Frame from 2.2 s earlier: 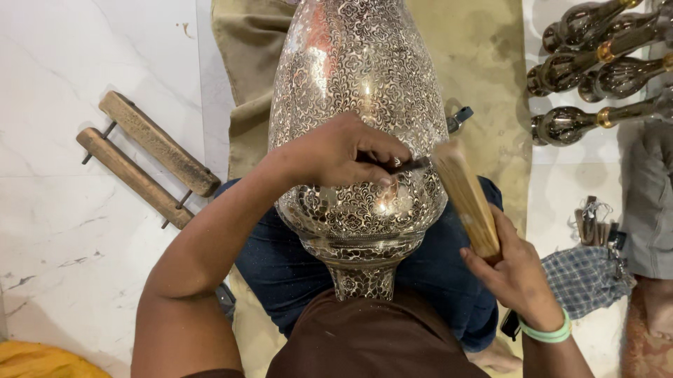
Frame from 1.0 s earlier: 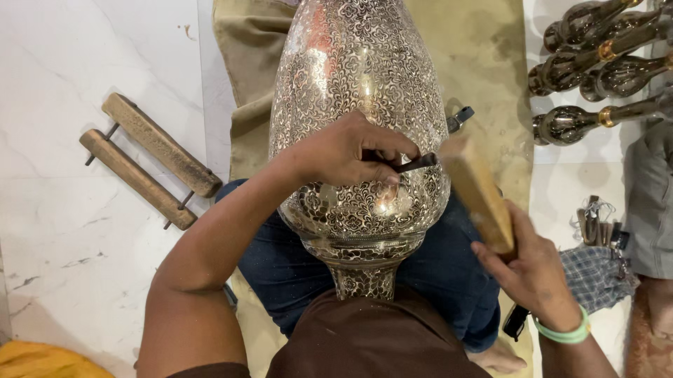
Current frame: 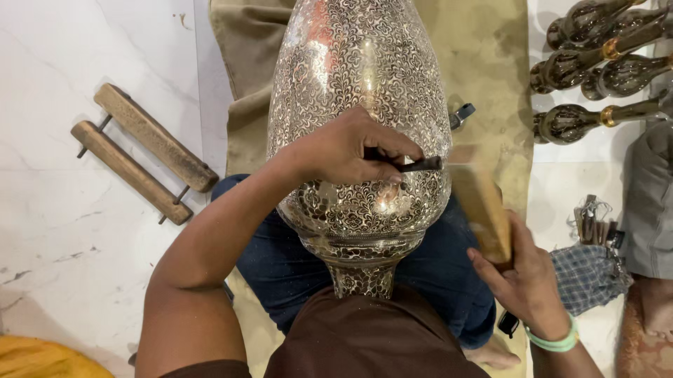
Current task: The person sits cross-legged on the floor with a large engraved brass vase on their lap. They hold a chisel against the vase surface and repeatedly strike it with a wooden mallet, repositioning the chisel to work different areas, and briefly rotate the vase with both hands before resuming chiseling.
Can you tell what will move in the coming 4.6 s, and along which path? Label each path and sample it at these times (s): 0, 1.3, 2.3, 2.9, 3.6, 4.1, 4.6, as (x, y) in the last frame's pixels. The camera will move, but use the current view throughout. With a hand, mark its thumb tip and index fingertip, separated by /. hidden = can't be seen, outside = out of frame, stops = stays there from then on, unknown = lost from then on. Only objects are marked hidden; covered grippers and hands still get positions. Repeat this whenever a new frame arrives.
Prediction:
wooden mallet stick: (482, 208) (563, 241) (500, 214) (496, 230) (521, 234) (469, 228) (519, 240)
left hand: (402, 182)/(425, 160) (402, 181)/(431, 154) (394, 183)/(422, 166) (397, 189)/(427, 173) (395, 188)/(426, 171) (395, 186)/(421, 175) (398, 186)/(429, 171)
right hand: (468, 254)/(488, 225) (479, 252)/(504, 232) (456, 249)/(483, 227) (451, 255)/(474, 229) (457, 257)/(471, 247) (452, 258)/(464, 262) (454, 260)/(474, 248)

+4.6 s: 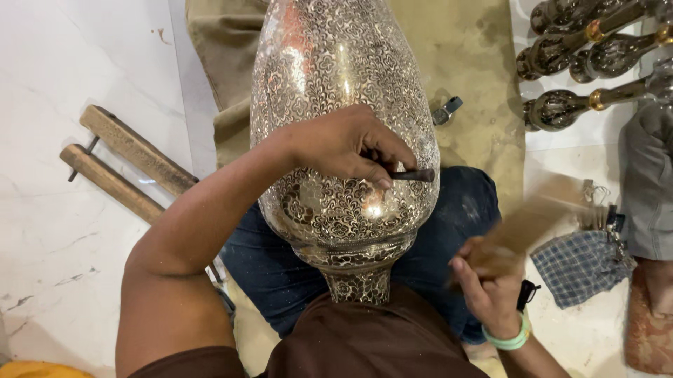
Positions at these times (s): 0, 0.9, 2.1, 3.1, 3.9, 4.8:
wooden mallet stick: (517, 231) (464, 225) (472, 218) (483, 189) (477, 196) (468, 200)
dark metal chisel: (406, 175) (405, 177) (392, 186) (371, 188) stops
left hand: (389, 187)/(419, 170) (387, 190)/(412, 175) (380, 206)/(397, 173) (370, 205)/(374, 180) stops
right hand: (454, 255)/(473, 242) (444, 264)/(469, 234) (431, 238)/(454, 224) (495, 234)/(496, 188) (474, 237)/(486, 195) (473, 242)/(487, 187)

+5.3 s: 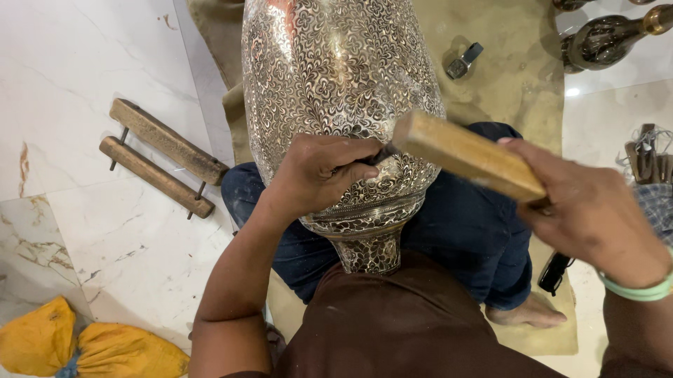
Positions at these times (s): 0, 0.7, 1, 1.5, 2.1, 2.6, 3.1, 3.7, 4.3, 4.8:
wooden mallet stick: (473, 158) (498, 162) (563, 228) (561, 216) (542, 219) (511, 204) (475, 200) (544, 213) (495, 185) (502, 141)
dark metal chisel: (376, 156) (394, 157) (399, 165) (400, 166) (404, 169) (405, 170) (408, 168) (411, 160) (400, 138) (401, 142)
left hand: (377, 174)/(381, 149) (380, 176)/(401, 152) (384, 181)/(408, 158) (385, 182)/(407, 160) (390, 180)/(411, 163) (387, 182)/(407, 166) (393, 179)/(414, 166) (392, 176)/(410, 155) (393, 160)/(406, 133) (394, 164)/(405, 132)
right hand: (516, 207)/(513, 143) (464, 214)/(490, 182) (476, 230)/(512, 198) (460, 234)/(504, 196) (463, 232)/(502, 196) (462, 236)/(482, 213) (456, 238)/(480, 212) (465, 236)/(489, 209) (475, 224)/(497, 190) (478, 188)/(504, 148)

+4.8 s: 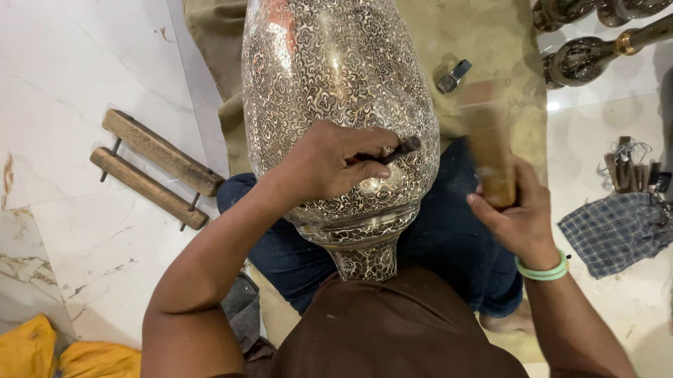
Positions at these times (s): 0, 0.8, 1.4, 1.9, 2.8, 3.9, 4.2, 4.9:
wooden mallet stick: (490, 152) (456, 143) (479, 154) (524, 155) (520, 165) (524, 154) (483, 132) (421, 128)
dark metal chisel: (395, 153) (393, 153) (400, 155) (407, 153) (403, 151) (348, 122) (357, 144) (364, 156)
left hand: (389, 175)/(399, 143) (389, 173)/(396, 146) (392, 173)/(402, 149) (395, 170)/(410, 149) (394, 169)/(406, 147) (356, 147)/(352, 119) (364, 161)/(354, 132) (371, 170)/(366, 138)
right hand: (469, 198)/(493, 159) (478, 192)/(486, 139) (484, 201)/(497, 152) (494, 203)/(517, 156) (489, 210)/(508, 177) (478, 205)/(500, 180) (474, 178)/(498, 135) (474, 157)/(459, 98)

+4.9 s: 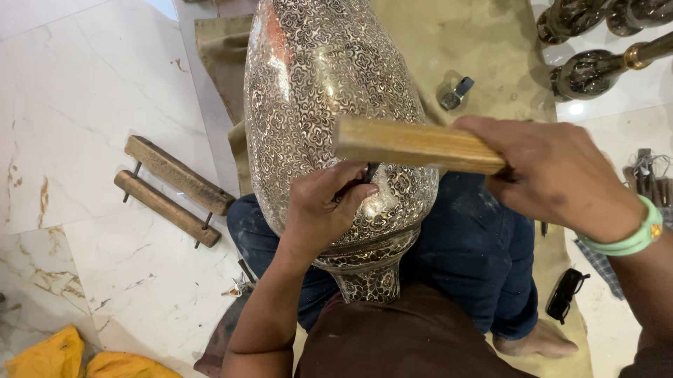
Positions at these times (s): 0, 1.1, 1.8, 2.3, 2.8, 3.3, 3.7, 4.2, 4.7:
wooden mallet stick: (426, 145) (490, 128) (515, 123) (497, 144) (502, 86) (535, 79) (497, 118) (494, 102) (423, 75)
dark metal chisel: (367, 175) (378, 167) (384, 163) (390, 159) (381, 149) (387, 142) (380, 127) (369, 137) (374, 135)
left hand: (375, 189)/(368, 159) (379, 185)/(374, 160) (383, 182)/(380, 158) (389, 179)/(387, 152) (389, 168)/(381, 143) (391, 163)/(385, 133) (385, 150)/(381, 124) (382, 156)/(368, 129) (384, 155)/(371, 127)
right hand: (481, 174)/(463, 115) (497, 190)/(496, 144) (513, 191)/(511, 134) (523, 192)/(516, 138) (520, 161)/(522, 88) (525, 166)/(521, 103) (520, 171)/(522, 112) (477, 150)/(499, 112) (499, 122)/(471, 57)

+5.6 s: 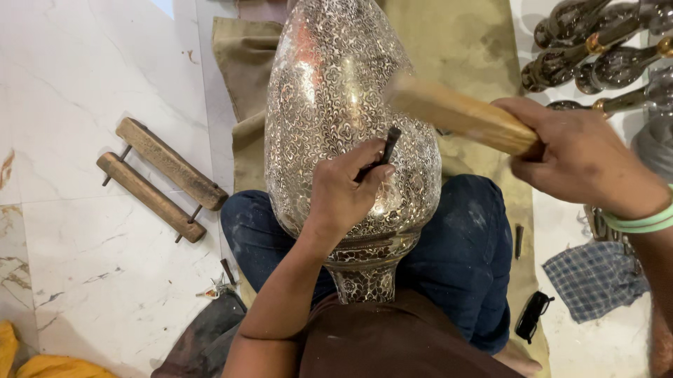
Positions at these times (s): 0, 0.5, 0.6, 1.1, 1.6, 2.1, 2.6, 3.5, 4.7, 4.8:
wooden mallet stick: (468, 119) (473, 132) (498, 101) (484, 128) (488, 117) (495, 113) (468, 71) (454, 118) (447, 113) (398, 86)
dark metal chisel: (387, 149) (391, 152) (394, 148) (397, 147) (398, 144) (394, 144) (371, 139) (378, 146) (364, 151) (364, 144)
left hand: (391, 168)/(387, 143) (394, 168)/(391, 142) (395, 169)/(392, 144) (399, 166)/(397, 140) (399, 162)/(396, 137) (396, 162)/(393, 138) (379, 158)/(369, 138) (385, 161)/(376, 138) (377, 159)/(362, 136) (376, 158)/(364, 137)
right hand: (516, 163)/(499, 108) (528, 166)/(509, 121) (510, 166)/(505, 103) (535, 165)/(521, 117) (525, 167)/(517, 116) (530, 173)/(519, 122) (521, 132)/(508, 58) (515, 141)/(484, 94) (478, 124)/(433, 80) (474, 127)/(434, 69)

